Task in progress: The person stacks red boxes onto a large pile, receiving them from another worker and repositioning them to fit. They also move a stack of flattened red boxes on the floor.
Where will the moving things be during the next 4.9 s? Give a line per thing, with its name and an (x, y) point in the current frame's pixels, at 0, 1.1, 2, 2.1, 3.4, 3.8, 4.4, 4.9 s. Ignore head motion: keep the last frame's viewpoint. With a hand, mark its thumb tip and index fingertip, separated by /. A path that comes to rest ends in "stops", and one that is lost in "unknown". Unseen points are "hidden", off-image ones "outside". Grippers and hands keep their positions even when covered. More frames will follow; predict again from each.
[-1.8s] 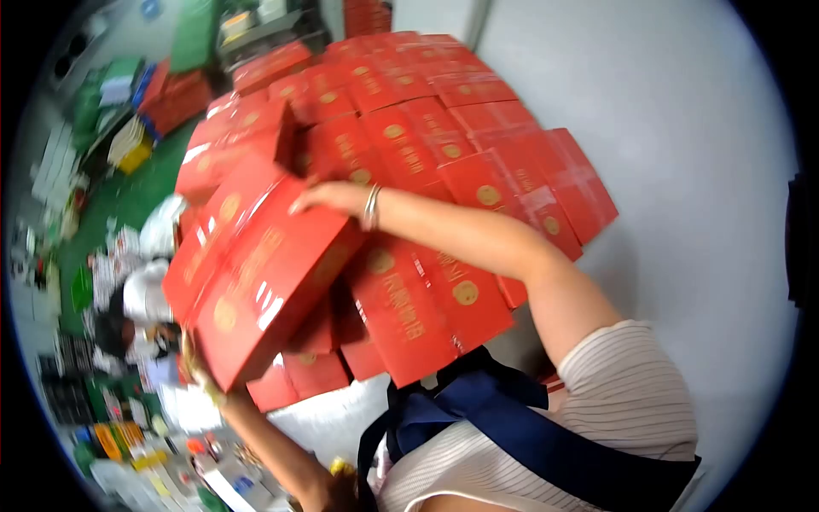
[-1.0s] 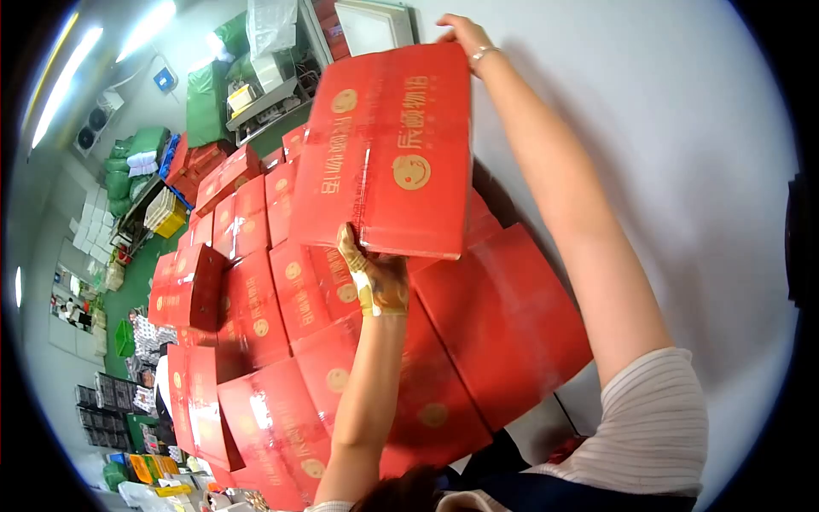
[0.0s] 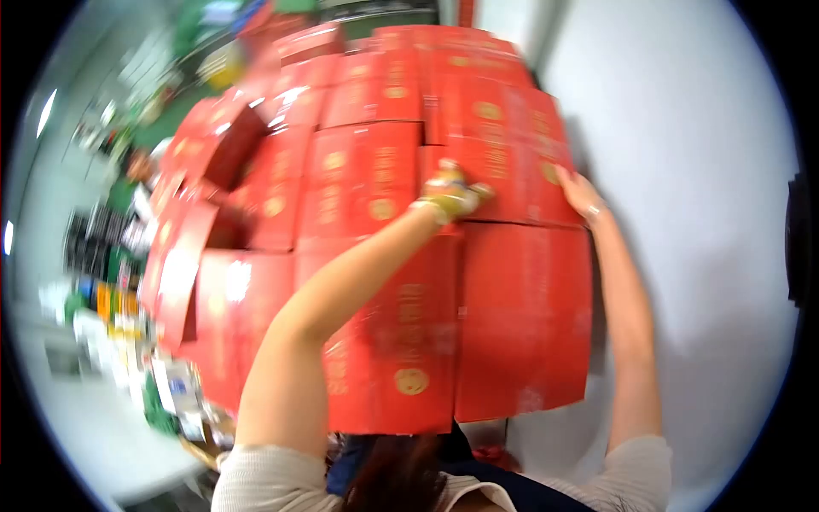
red box with gold print: (215, 143) (215, 142) (291, 132) (326, 155) (388, 153) stops
red box with gold print: (189, 271) (189, 271) (189, 271) (189, 271) (183, 270) (162, 306) (175, 321) (181, 316)
left hand: (483, 188)/(455, 174) (163, 256)/(150, 246) (253, 167)/(251, 167) (278, 185)/(274, 174) (148, 297)/(160, 292) (136, 338)/(145, 328) (151, 257)/(165, 254) (144, 318)/(157, 315)
right hand: (557, 168)/(562, 173) (226, 132)/(255, 96) (289, 141)/(337, 116) (347, 179)/(391, 163) (190, 217)/(216, 207) (153, 255)/(174, 235) (164, 388)/(173, 369) (183, 381)/(212, 369)

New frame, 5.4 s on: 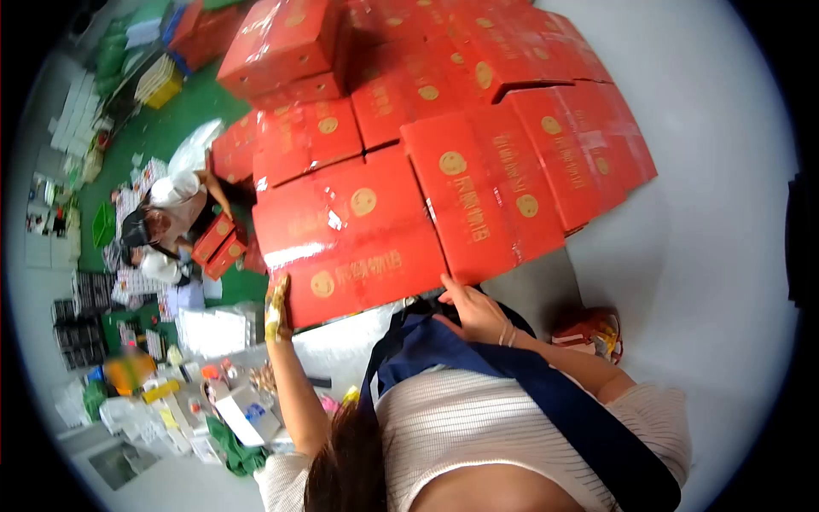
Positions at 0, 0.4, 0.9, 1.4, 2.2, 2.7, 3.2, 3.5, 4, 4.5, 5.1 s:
red box with gold print: (348, 241) (348, 240) (332, 245) (340, 237) (340, 237) (340, 237) (340, 237) (340, 237) (334, 258) (327, 257) (323, 242)
left hand: (279, 280)/(282, 273) (271, 283)/(279, 270) (284, 271)/(254, 273) (479, 174)/(443, 167) (470, 180)/(437, 186) (407, 266)/(382, 271) (389, 314)/(381, 306) (427, 282)/(412, 291) (278, 298)/(269, 300) (275, 307)/(288, 294) (291, 311)/(297, 304)
right hand: (436, 318)/(447, 272) (438, 265)/(448, 220) (664, 133)/(663, 139) (626, 112)/(627, 120) (640, 129)/(624, 120) (598, 50)/(589, 46) (617, 78)/(614, 64) (572, 252)/(557, 222) (469, 295)/(443, 260) (356, 205)/(354, 165) (320, 196)/(332, 171)

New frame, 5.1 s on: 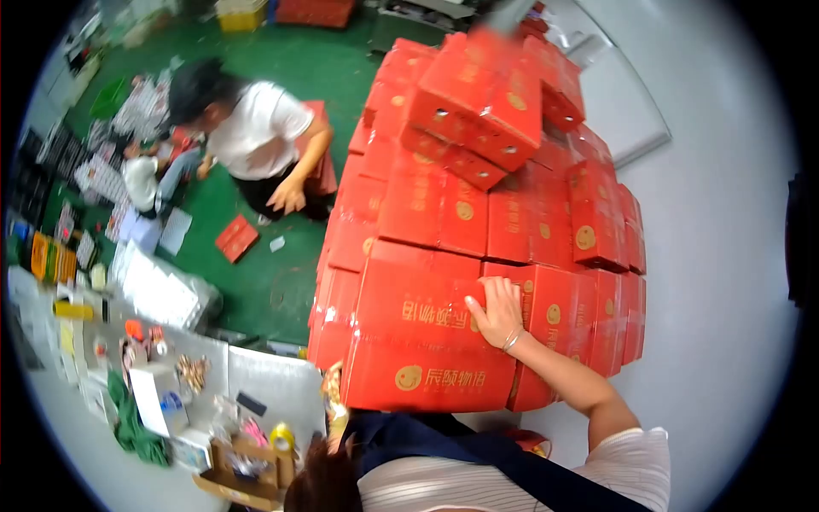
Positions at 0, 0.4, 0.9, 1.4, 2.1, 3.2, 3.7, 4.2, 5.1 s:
red box with gold print: (431, 330) (456, 336) stops
red box with gold print: (480, 96) (473, 98) (530, 138) (556, 214) stops
red box with gold print: (454, 156) (454, 156) (454, 156) (454, 156) (460, 130) (429, 207) (450, 213) (469, 217) (469, 217)
left hand: (333, 369)/(336, 361) (392, 104)/(385, 92) (500, 110)/(497, 119) (535, 229)/(527, 200) (428, 114)/(421, 115) (400, 129)/(397, 128) (404, 139)/(404, 129) (309, 268)/(311, 249) (475, 254)/(465, 224)
right hand: (469, 296)/(485, 276) (522, 111)/(511, 116) (593, 168)/(573, 161) (594, 235)/(604, 217) (495, 142)/(488, 142) (458, 348)/(498, 300) (509, 301)/(540, 281) (610, 373)/(620, 373) (621, 337)/(620, 331)

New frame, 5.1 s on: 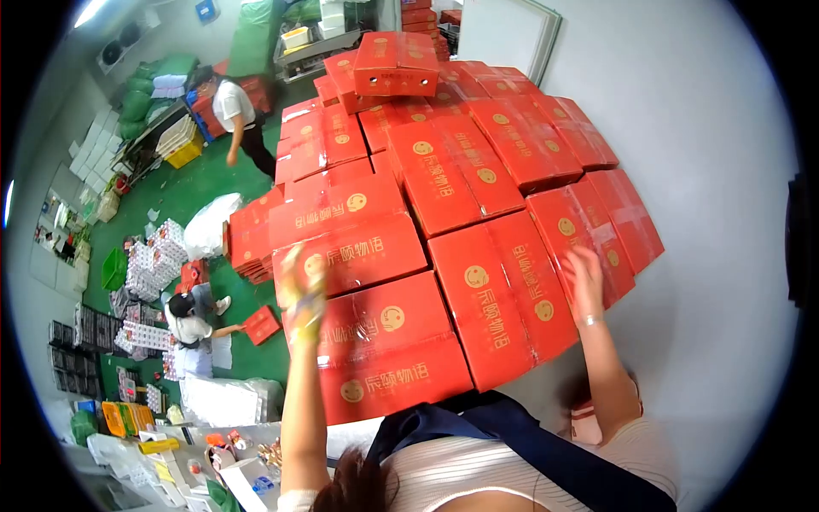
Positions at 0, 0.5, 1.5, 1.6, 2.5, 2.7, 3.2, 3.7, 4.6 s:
red box with gold print: (395, 64) (395, 64) (500, 64) (505, 67) (523, 73) stops
red box with gold print: (348, 82) (348, 82) (348, 82) (348, 82) (348, 82) (354, 81) (352, 83) (455, 78) (470, 86)
left hand: (319, 268)/(300, 251) (471, 152)/(451, 132) (451, 153)/(437, 132) (450, 153)/(437, 132) (457, 149)/(440, 131) (452, 151)/(435, 132) (451, 151)/(430, 133) unknown
right hand: (575, 257)/(577, 249) (471, 70)/(469, 84) (518, 48)/(517, 50) (532, 56)/(527, 59) (505, 56)/(510, 46) (418, 57)/(424, 65) (391, 63)/(391, 67) (497, 58)/(497, 61) (431, 72)/(424, 57)

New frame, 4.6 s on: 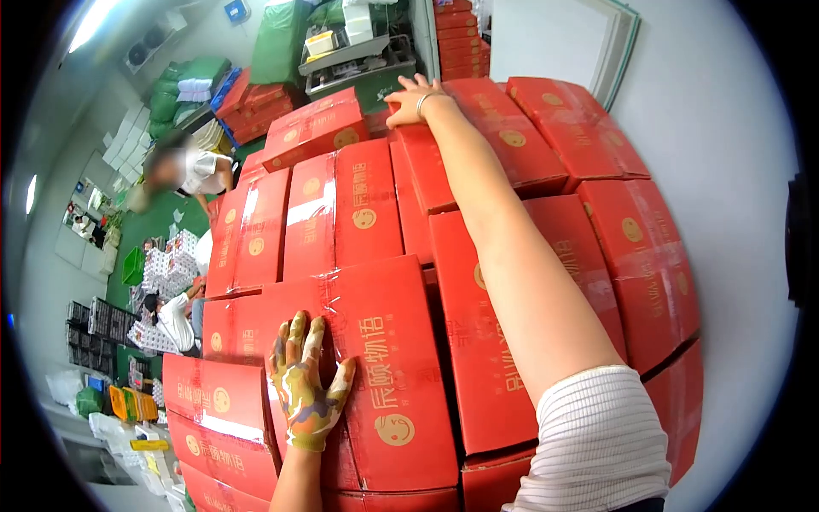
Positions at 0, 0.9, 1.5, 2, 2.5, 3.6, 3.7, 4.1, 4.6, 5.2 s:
red box with gold print: hidden (218, 152) (295, 196) (340, 173) (339, 180) (342, 196) (338, 194) (338, 194) (338, 194) hidden
left hand: (351, 366)/(318, 324) (260, 366)/(248, 358) (325, 358)/(287, 330) (324, 357)/(289, 326) (321, 357)/(285, 327) (322, 358)/(287, 329) (321, 359)/(287, 329) (326, 363)/(292, 338) outside outside
right hand: (392, 127)/(387, 96) (692, 185)/(688, 169) (231, 226)/(227, 188) (245, 168)/(259, 135) (324, 136)/(364, 112) (268, 180)/(282, 134) (290, 247)/(280, 179) (568, 496)/(602, 458) outside outside

